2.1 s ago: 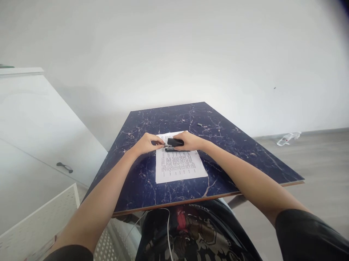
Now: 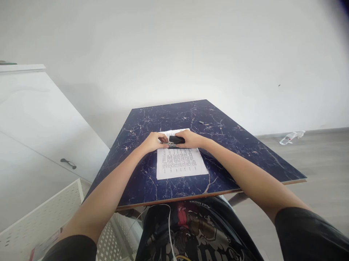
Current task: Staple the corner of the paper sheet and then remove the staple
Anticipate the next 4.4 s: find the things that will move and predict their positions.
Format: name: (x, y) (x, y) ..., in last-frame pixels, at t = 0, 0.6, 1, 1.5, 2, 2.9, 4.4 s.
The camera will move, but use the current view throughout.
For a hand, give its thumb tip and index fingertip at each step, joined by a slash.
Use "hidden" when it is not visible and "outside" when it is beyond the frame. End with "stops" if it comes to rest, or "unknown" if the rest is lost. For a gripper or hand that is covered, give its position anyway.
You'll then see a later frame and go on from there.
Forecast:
black stapler with orange button: (179, 142) (179, 142) (178, 142) (178, 141) (199, 126) (204, 131) (193, 134)
printed paper sheets: (181, 154) (181, 154) (181, 154) (181, 154) (178, 151) (175, 147) (177, 150)
left hand: (169, 147)/(168, 144) (165, 144)/(167, 140) (168, 142)/(172, 138) (169, 142)/(171, 138) (165, 140)/(162, 133) (167, 138)/(168, 131) (168, 139)/(169, 131)
right hand: (177, 146)/(181, 143) (179, 149)/(177, 143) (179, 149)/(174, 142) (178, 149)/(175, 143) (196, 130)/(194, 126) (195, 121)/(199, 128) (188, 126)/(189, 133)

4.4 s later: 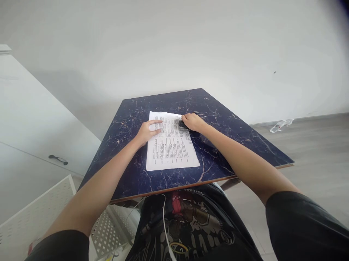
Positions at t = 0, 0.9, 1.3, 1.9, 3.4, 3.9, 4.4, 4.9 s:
black stapler with orange button: (188, 125) (187, 125) (186, 127) (197, 123) (176, 135) (210, 134) (210, 134) (163, 138)
printed paper sheets: (170, 141) (170, 141) (170, 141) (168, 142) (178, 140) (211, 139) (209, 139) (165, 142)
left hand: (161, 130)/(162, 122) (161, 131)/(162, 123) (161, 131)/(162, 123) (159, 130)/(161, 126) (152, 120)/(156, 122) (153, 122)/(156, 124) (146, 123)/(150, 124) (120, 117)/(125, 119)
right hand: (182, 116)/(183, 124) (181, 118)/(184, 123) (178, 121)/(182, 126) (188, 115)/(191, 119) (177, 141)/(178, 136) (211, 132)/(208, 130) (191, 121)/(188, 114) (152, 123)/(153, 117)

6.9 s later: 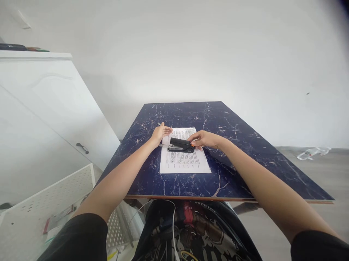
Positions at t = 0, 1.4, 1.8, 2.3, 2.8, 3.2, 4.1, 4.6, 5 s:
black stapler with orange button: (182, 146) (188, 137) (188, 140) stops
small strip of staples: hidden (168, 130) (180, 125) (194, 124) (215, 127) hidden hidden hidden hidden
left hand: (164, 120)/(171, 130) (167, 126)/(167, 125) (178, 125)/(179, 121) (165, 122)/(167, 122) (158, 129)/(162, 126) (159, 129)/(161, 129) (172, 129)/(174, 131) (175, 132)/(176, 136) (175, 133)/(177, 135)
right hand: (191, 145)/(187, 145) (188, 142)/(188, 138) (186, 133)/(184, 126) (198, 125)/(195, 125) (218, 128)/(216, 128) (219, 128)/(215, 124) (216, 127)/(215, 125) stops

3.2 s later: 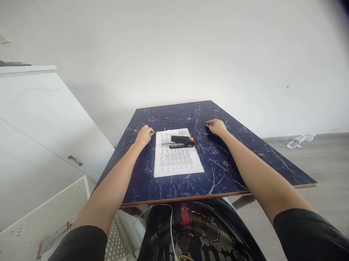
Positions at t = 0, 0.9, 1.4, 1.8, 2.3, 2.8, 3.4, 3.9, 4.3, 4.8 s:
left hand: (152, 134)/(154, 133) (164, 132)/(167, 134) (167, 135)/(168, 139) (167, 136)/(169, 138) (168, 144)/(170, 144) stops

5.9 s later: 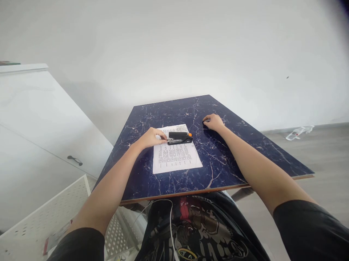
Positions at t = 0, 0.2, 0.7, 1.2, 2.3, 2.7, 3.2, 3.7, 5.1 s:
black stapler with orange button: (180, 138) (180, 138) (180, 138) (181, 138) (179, 138) (179, 137) (192, 124) (197, 128) (194, 130)
printed paper sheets: (175, 149) (175, 149) (175, 149) (175, 149) (175, 149) (178, 148) (173, 145) (172, 143) (172, 142)
left hand: (166, 142)/(168, 141) (166, 142)/(168, 142) (159, 142)/(167, 138) (166, 141)/(169, 134) (158, 132)/(153, 131) (158, 131)/(157, 132) (155, 127)/(154, 118) (154, 125)/(159, 126) (152, 125)/(158, 126)
right hand: (205, 122)/(203, 122) (205, 122)/(203, 121) (204, 119)/(203, 117) (182, 143)/(181, 139) (175, 141)/(170, 133) (174, 140)/(170, 134) (189, 125)/(186, 120) (193, 130)/(189, 126) (190, 120)/(195, 131)

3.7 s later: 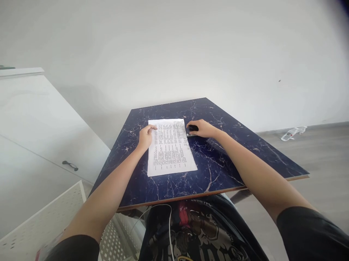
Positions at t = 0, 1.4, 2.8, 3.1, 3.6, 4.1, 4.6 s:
black stapler with orange button: (195, 130) (192, 132) (189, 133) (189, 133) (188, 134) (189, 133) (200, 129)
printed paper sheets: (170, 146) (169, 146) (173, 150) (173, 149) (173, 149) (173, 149) (178, 149)
left hand: (151, 129)/(157, 130) (149, 128)/(156, 129) (153, 130)/(158, 131) (154, 130)/(159, 132) (154, 130)/(159, 131) (154, 131)/(159, 132) (157, 136)/(161, 135)
right hand: (191, 133)/(187, 129) (188, 123)/(192, 133) (184, 125)/(188, 133) (183, 126)/(188, 134) (182, 127)/(187, 135) (183, 126)/(188, 134) (195, 119)/(199, 127)

